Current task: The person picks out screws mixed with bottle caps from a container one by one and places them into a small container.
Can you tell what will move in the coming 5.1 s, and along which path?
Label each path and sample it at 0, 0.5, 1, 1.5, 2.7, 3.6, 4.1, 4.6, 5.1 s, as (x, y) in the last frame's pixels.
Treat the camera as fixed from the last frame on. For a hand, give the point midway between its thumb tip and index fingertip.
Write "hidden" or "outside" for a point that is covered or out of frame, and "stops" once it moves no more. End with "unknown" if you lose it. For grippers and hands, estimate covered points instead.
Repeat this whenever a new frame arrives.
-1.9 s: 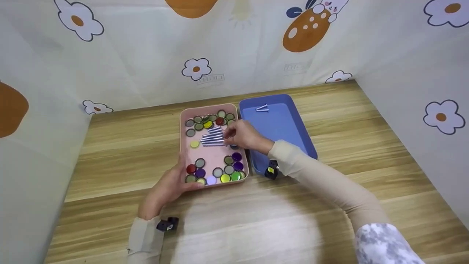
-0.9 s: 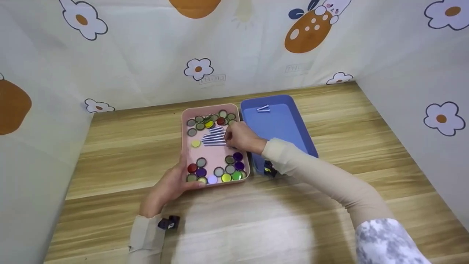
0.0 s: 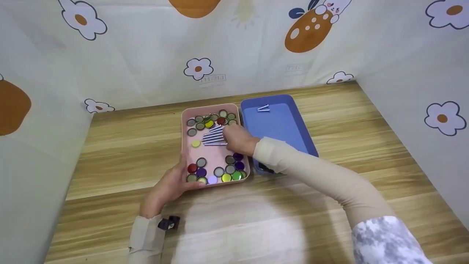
long silver screw: (215, 144) (215, 145) (213, 145) (212, 146) (217, 129) (238, 117) (247, 113) (252, 113) (255, 111)
right hand: (228, 146) (227, 146) (220, 143) (219, 142) (224, 130) (245, 119) (254, 115) (259, 114) (261, 113)

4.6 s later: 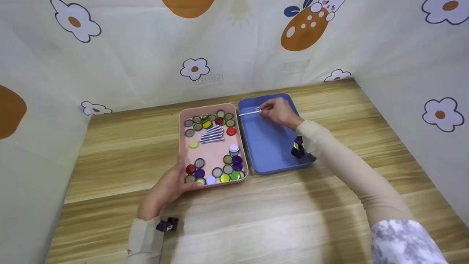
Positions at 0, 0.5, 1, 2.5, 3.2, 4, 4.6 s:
right hand: (257, 114) (259, 112) (264, 114) (266, 115) (266, 109) (255, 110) (250, 112)

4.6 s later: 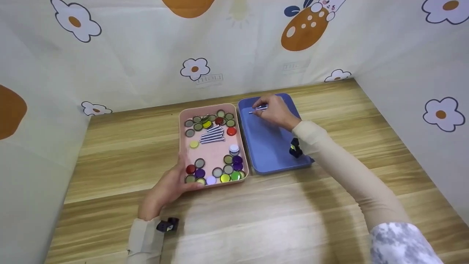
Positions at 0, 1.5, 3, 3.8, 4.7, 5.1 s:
right hand: (250, 112) (227, 126) (212, 140) (221, 143) stops

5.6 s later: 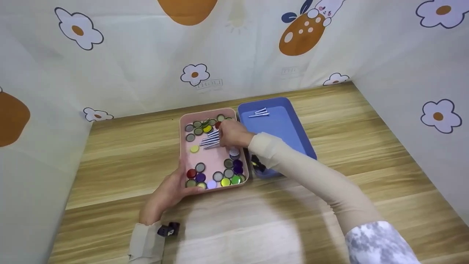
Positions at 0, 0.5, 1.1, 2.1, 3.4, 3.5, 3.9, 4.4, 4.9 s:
long silver screw: (213, 146) (212, 142) (220, 131) (241, 117) (253, 118) (254, 120) (256, 119) stops
right hand: (219, 145) (222, 140) (228, 132) (249, 117) (262, 117) stops

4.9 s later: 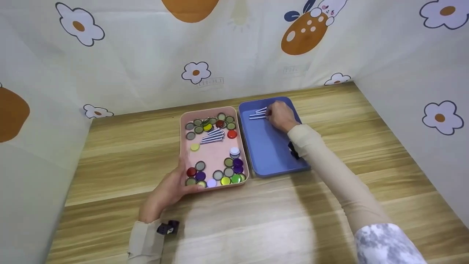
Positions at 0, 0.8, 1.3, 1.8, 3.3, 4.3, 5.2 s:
right hand: (265, 118) (264, 118) (262, 116) (251, 118) (233, 126) (219, 131) (215, 135)

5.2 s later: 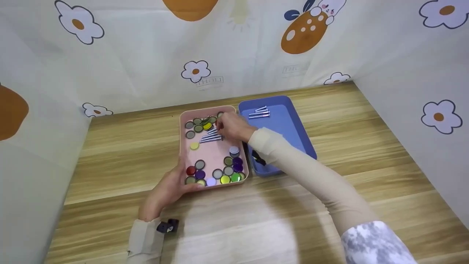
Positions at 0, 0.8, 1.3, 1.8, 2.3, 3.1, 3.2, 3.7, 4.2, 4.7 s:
long silver screw: (210, 140) (210, 140) (210, 140) (209, 140) (209, 142) (209, 133) (209, 131) (212, 125) (223, 122) (232, 116)
right hand: (215, 134) (214, 139) (217, 141) (215, 143) (216, 141) (215, 131) (217, 130) (219, 124) (227, 119) (238, 115)

